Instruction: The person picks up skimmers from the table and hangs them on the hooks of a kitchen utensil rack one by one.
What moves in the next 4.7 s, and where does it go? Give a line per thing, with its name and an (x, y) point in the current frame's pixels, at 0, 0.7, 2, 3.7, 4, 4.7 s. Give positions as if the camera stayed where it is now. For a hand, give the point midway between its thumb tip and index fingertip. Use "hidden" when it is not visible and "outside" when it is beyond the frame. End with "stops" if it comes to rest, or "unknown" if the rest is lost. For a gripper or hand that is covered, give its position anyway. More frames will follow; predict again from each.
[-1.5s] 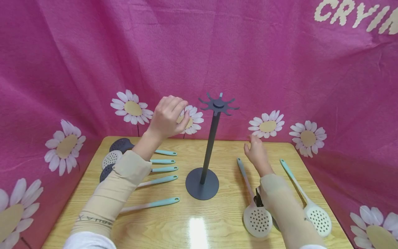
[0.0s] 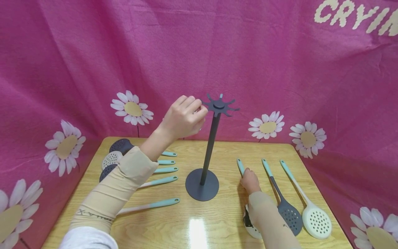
white skimmer with mint handle: (251, 197) (251, 196) (251, 155) (241, 141) (237, 141) (230, 143)
right hand: (245, 174) (243, 170) (246, 131) (238, 125) (235, 126) (230, 129)

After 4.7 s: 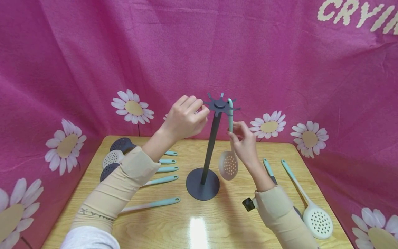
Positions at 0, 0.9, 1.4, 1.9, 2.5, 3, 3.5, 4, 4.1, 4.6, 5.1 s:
white skimmer with mint handle: (231, 142) (224, 143) stops
dark gray skimmer with mint handle: (276, 185) (276, 185) (276, 185) (276, 185) (276, 185) (276, 185) (276, 185) (276, 185) (276, 185) (282, 194) (282, 194)
right hand: (231, 129) (226, 129) (225, 128) (225, 128) (235, 128) (249, 139) (263, 157) (270, 169) (270, 171) (272, 179) (272, 179)

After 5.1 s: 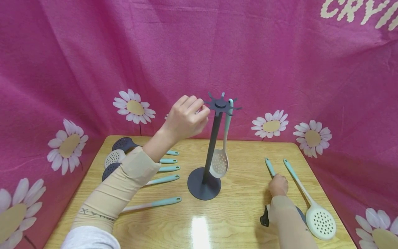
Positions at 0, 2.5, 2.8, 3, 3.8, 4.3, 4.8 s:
dark gray skimmer with mint handle: (284, 195) (257, 148) (256, 146) (255, 145) (251, 145) (247, 144) (242, 145)
right hand: (274, 179) (258, 138) (256, 137) (255, 137) (251, 137) (247, 138) (242, 139)

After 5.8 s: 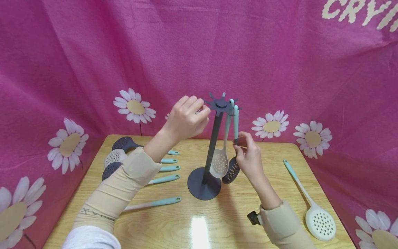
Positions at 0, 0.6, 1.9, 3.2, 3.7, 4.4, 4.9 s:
right hand: (237, 140) (234, 141) (261, 133) (296, 173) (294, 181) (297, 184) (296, 184)

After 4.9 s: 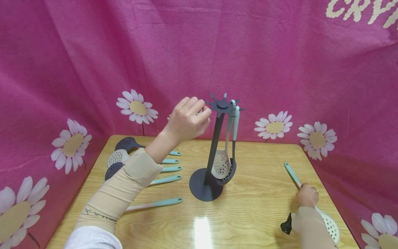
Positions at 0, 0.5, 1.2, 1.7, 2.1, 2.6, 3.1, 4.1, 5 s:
white skimmer with mint handle: (312, 202) (310, 195) (300, 170) (292, 161) (284, 152) (274, 149) (262, 153) (241, 157) (232, 157)
right hand: (300, 186) (299, 181) (297, 167) (292, 156) (285, 149) (275, 147) (263, 151) (243, 157) (234, 157)

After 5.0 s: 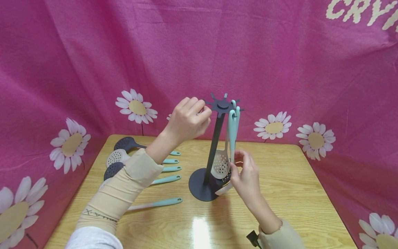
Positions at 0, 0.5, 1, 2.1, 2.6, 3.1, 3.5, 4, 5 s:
left hand: (209, 113) (208, 113) (209, 113) (209, 112) (209, 113) (208, 113) (204, 113) (191, 135) (174, 196)
right hand: (234, 157) (230, 156) (228, 156) (249, 110) stops

